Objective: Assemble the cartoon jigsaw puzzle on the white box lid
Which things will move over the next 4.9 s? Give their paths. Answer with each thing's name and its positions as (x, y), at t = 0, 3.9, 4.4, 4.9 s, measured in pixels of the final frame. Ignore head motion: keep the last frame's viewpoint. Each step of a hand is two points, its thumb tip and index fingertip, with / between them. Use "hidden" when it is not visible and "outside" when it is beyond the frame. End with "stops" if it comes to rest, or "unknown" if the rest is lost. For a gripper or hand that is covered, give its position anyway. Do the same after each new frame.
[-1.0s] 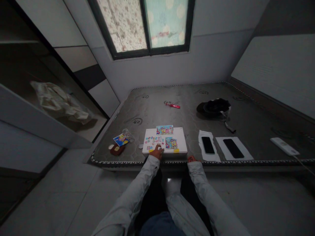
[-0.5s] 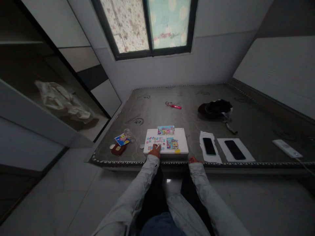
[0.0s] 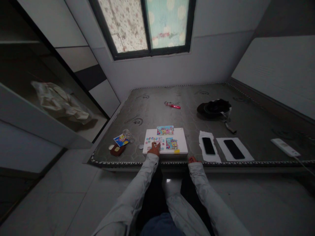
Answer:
left hand: (160, 151)/(158, 145) (153, 169)/(150, 165) (150, 172)/(148, 169) (148, 169)/(146, 167)

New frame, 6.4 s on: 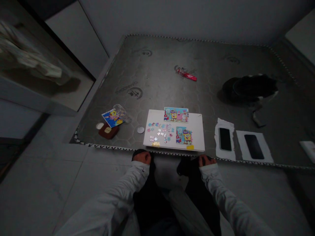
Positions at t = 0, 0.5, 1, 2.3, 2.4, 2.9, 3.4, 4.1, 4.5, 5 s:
right hand: (200, 157)/(199, 158) (200, 158)/(199, 158) (200, 157)/(199, 158) (201, 157)/(200, 158) (203, 159)/(201, 158) (192, 152)/(192, 146) (192, 149)/(191, 145) (191, 148)/(190, 142) (189, 148)/(189, 141) (198, 148)/(198, 145)

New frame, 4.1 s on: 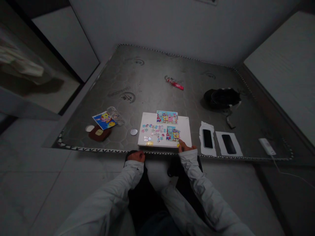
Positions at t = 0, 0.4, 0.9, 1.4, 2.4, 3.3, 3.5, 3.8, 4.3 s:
right hand: (180, 145)/(180, 141) (179, 146)/(179, 140) (186, 146)/(187, 143) (188, 153)/(187, 154) stops

